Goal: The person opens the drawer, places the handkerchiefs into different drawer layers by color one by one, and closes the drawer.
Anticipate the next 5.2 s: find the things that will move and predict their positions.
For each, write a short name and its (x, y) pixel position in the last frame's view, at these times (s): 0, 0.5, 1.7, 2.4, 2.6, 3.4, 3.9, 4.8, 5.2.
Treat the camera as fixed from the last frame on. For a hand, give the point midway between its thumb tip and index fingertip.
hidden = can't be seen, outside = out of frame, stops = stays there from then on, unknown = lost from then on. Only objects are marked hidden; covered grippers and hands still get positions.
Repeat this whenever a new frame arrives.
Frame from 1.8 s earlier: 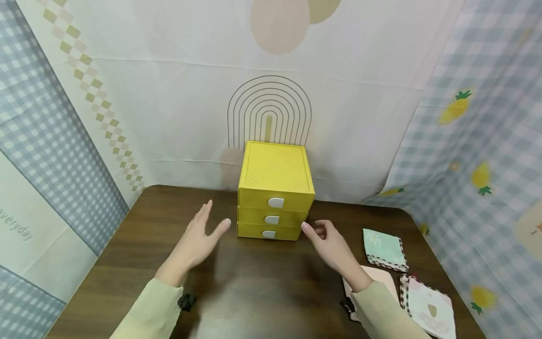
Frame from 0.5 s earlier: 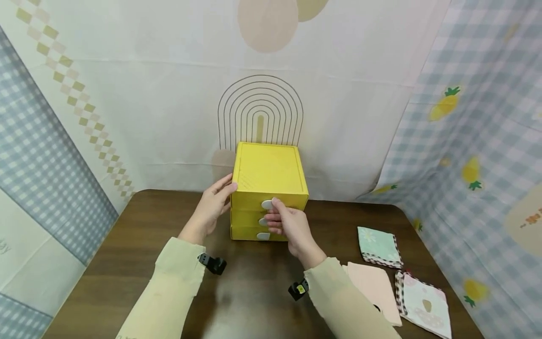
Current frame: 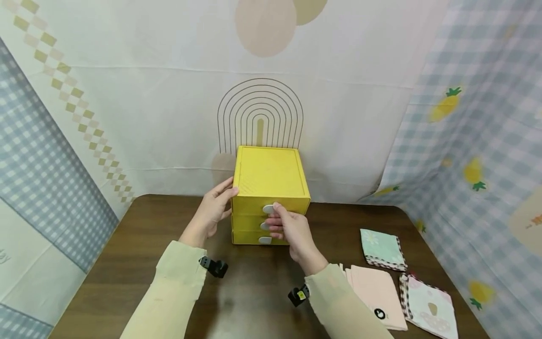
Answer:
yellow drawer with white handle: (270, 206) (271, 209) (270, 232) (270, 235) (264, 240) stops
right hand: (273, 209) (274, 211) (275, 246) (280, 252) (290, 255) unknown

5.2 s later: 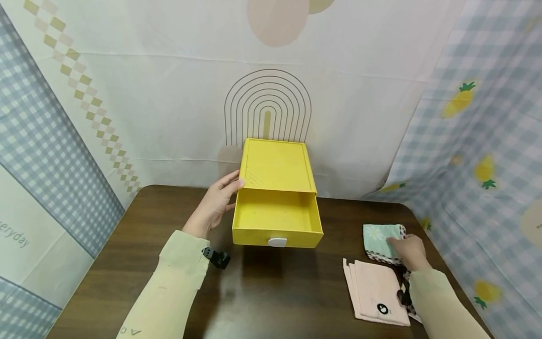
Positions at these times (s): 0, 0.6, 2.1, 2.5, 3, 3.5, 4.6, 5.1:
yellow drawer with white handle: (277, 221) (277, 221) (277, 221) (277, 221) (277, 221) (277, 221) (277, 221) (283, 235)
mint green handkerchief with checkered trim: (384, 242) (386, 220) (275, 196) (271, 204) (275, 210) (276, 212) stops
right hand: (399, 236) (399, 215) (282, 189) (283, 204) (287, 201) (296, 191) (288, 233) (280, 249)

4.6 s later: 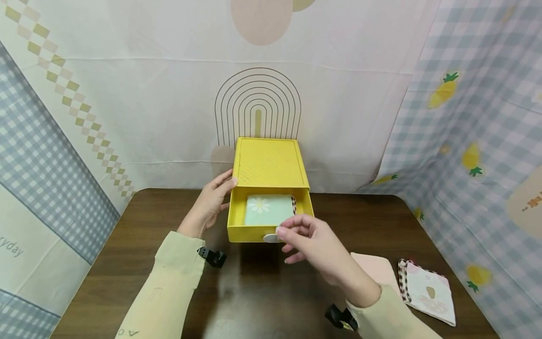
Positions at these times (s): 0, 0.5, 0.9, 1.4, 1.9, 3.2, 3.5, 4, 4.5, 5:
yellow drawer with white handle: (271, 230) (272, 230) (271, 229) (271, 227) (271, 217) (270, 196) stops
right hand: (281, 229) (275, 245) (276, 244) (276, 240) (273, 228) (273, 200) (273, 202) (273, 217) stops

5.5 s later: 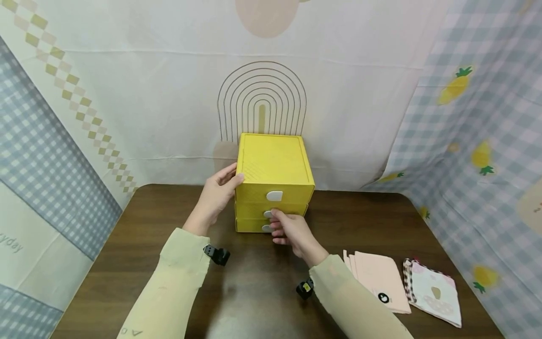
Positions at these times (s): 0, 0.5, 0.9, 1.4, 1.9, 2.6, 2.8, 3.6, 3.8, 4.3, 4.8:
yellow drawer with white handle: (269, 212) (271, 218) (272, 224) (271, 231) (271, 236) stops
right hand: (273, 215) (274, 223) (274, 235) (276, 249) (276, 259) (279, 262) (293, 265) (386, 261) (389, 265) (388, 269) (389, 269)

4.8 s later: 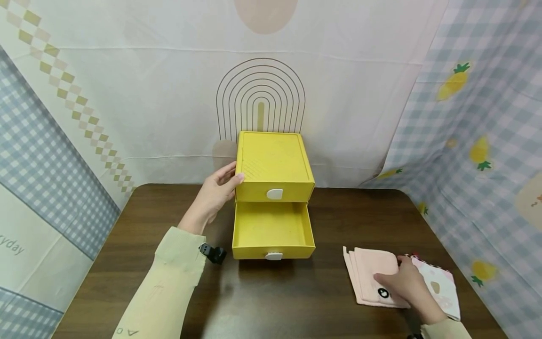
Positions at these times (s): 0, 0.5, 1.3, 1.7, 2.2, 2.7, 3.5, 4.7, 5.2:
pink handkerchief with black emblem: (374, 276) (375, 276) (377, 276) (380, 259) (342, 226) (276, 218) (266, 221) (269, 225) (270, 225)
right hand: (388, 265) (389, 266) (386, 267) (384, 247) (349, 217) (285, 207) (274, 214) (287, 210) (290, 209)

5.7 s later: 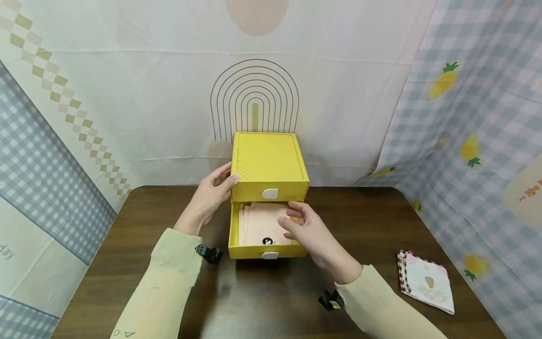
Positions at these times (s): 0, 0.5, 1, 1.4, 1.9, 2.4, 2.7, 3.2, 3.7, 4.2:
yellow drawer with white handle: (269, 249) (269, 249) (270, 248) (269, 248) (269, 248) (270, 242) (269, 237) (268, 223) (267, 215) (266, 210)
right hand: (285, 211) (277, 233) (272, 259) (271, 259) (270, 257) (272, 249) (270, 244) (268, 230) (268, 220) (268, 213)

